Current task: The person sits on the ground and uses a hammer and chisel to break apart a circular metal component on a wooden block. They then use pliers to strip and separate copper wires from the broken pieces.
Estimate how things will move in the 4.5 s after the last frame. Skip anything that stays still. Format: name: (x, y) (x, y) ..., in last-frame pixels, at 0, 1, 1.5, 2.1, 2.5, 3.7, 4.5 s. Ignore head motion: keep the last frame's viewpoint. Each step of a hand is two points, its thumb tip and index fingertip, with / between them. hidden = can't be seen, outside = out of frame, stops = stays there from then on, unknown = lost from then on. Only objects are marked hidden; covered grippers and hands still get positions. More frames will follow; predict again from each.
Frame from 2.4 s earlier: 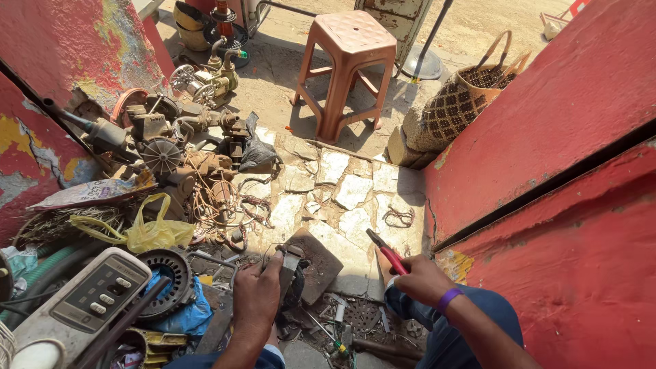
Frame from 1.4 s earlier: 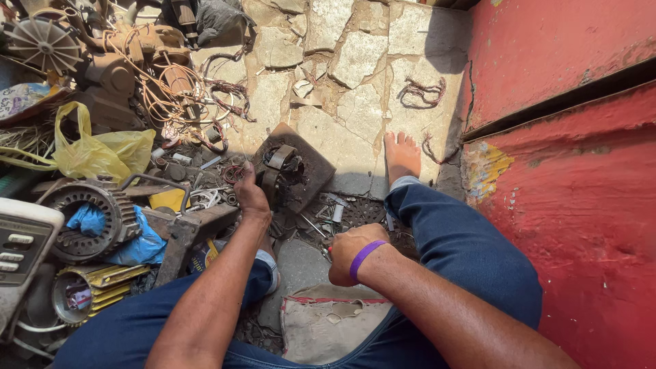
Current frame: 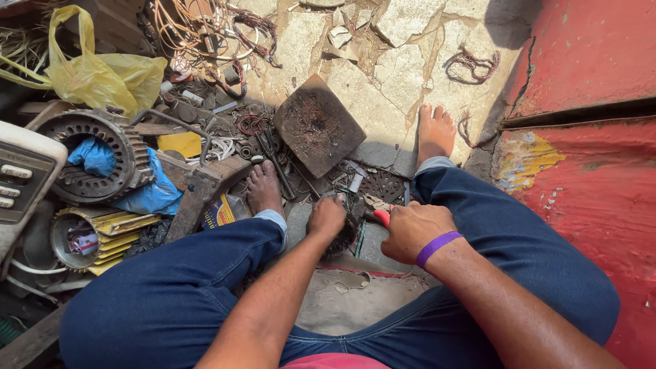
red-handled pliers: (377, 216) (377, 186) stops
left hand: (339, 197)/(334, 205) (347, 324)/(360, 274) (355, 303)/(362, 259) (359, 306)/(364, 258) (348, 304)/(355, 250) outside/(84, 104) (50, 80)/(127, 99)
right hand: (396, 240)/(404, 229) (336, 167)/(332, 141) (337, 152)/(322, 132) (328, 140)/(323, 122) (338, 141)/(335, 137) (233, 115)/(228, 109) (287, 75)/(290, 75)

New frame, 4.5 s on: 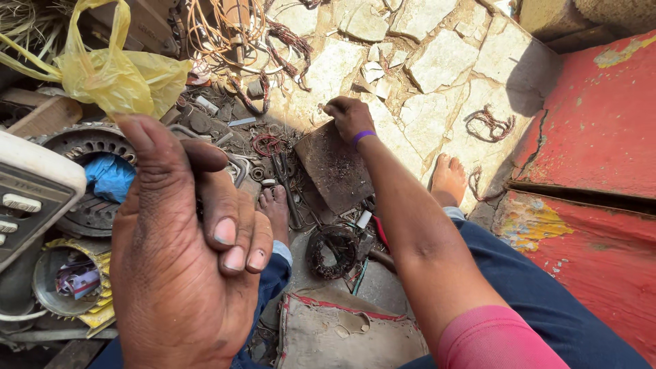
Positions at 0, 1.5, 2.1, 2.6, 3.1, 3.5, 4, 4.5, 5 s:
thin copper wire strand: hidden hidden (267, 116) (300, 260) (392, 306) hidden hidden hidden hidden
right hand: (324, 106)/(326, 106) (279, 140)/(281, 143) (276, 116)/(275, 113) (332, 241)/(327, 212) (422, 312)/(432, 288) (357, 339)/(349, 300) (353, 344)/(367, 310) (350, 275)/(351, 251) (376, 247)/(383, 226)

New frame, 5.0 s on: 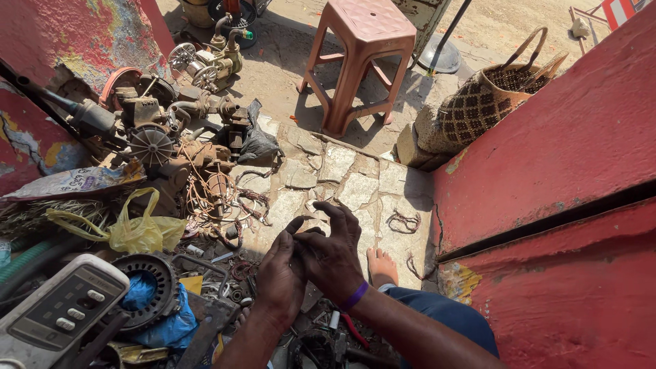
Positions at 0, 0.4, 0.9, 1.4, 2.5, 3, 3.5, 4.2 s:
thin copper wire strand: hidden hidden hidden hidden (307, 243) (305, 235) (314, 237) (304, 228)
left hand: (281, 233)/(303, 221) (274, 234)/(292, 229) (275, 235)/(304, 229) (291, 240)/(314, 231) (298, 238)/(310, 243) (298, 238)/(306, 234) (306, 243)/(308, 235) (299, 228)/(304, 225)
right hand: (297, 247)/(296, 235) (293, 269)/(284, 237) (302, 256)/(294, 233) (310, 248)/(308, 242) (313, 244)/(312, 235) (311, 235)/(306, 230) (320, 235)/(313, 233) (314, 236)/(307, 222)

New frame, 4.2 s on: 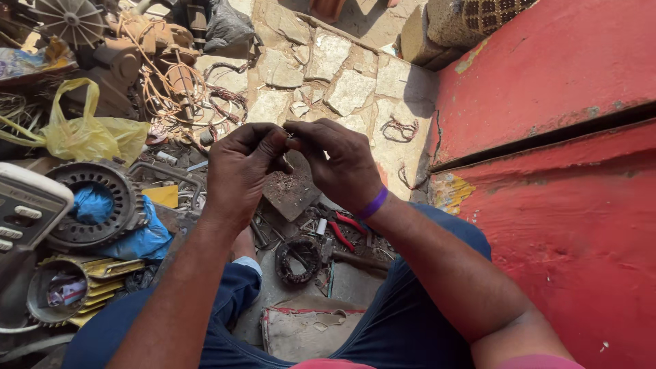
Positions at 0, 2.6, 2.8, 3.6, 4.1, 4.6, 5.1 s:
thin copper wire strand: (286, 134) hidden hidden hidden (294, 115) (281, 109) (272, 110)
left hand: (279, 135)/(285, 131) (256, 146)/(259, 150) (268, 139)/(273, 149) (279, 113)/(274, 138) (285, 117)/(277, 138) (267, 112)/(277, 103) (259, 116)/(266, 128)

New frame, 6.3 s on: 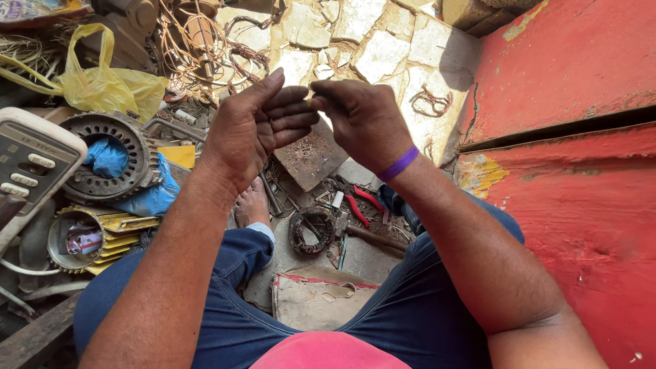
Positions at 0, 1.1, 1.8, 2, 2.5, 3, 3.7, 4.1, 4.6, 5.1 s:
left hand: (272, 73)/(302, 89) (265, 71)/(288, 68) (242, 61)/(267, 48) (243, 60)/(260, 43) (225, 55)/(256, 45) (270, 86)/(273, 60) (302, 82)/(302, 77) (306, 95)/(299, 95) (337, 171)/(325, 150) (299, 226)/(282, 206)
right hand: (314, 100)/(312, 85) (301, 101)/(298, 97) (277, 121)/(276, 91) (278, 120)/(278, 96) (291, 93)/(289, 92) (313, 70)/(304, 81) (319, 65)/(307, 69) (315, 89)/(306, 82) (614, 12)/(597, 15) (490, 90)/(485, 92)

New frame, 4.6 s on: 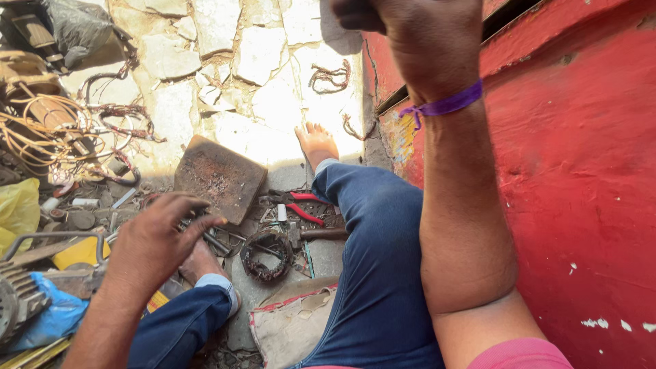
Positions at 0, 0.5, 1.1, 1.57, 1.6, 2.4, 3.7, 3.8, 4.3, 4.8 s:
circular metal motor stator: (266, 256) (263, 248) (264, 248) (249, 263) (245, 262) (272, 278) (279, 257) (274, 257) (282, 273) (286, 292)
left hand: (219, 224)/(202, 206) (256, 257)/(234, 244) (254, 254)/(231, 241) (242, 262)/(205, 260) (241, 266)/(202, 264) (251, 286)/(226, 265) (270, 281)/(239, 253) (269, 283)/(235, 251) (265, 282)/(241, 260) (229, 243)/(214, 234)
right hand: outside (369, 52)/(367, 55) (372, 78)/(376, 68) (311, 95)/(323, 69) (301, 99)/(313, 70) (354, 194)/(350, 160) (233, 158)/(207, 151) (233, 156)/(206, 149) (237, 130)/(219, 126) (251, 136)/(235, 130)

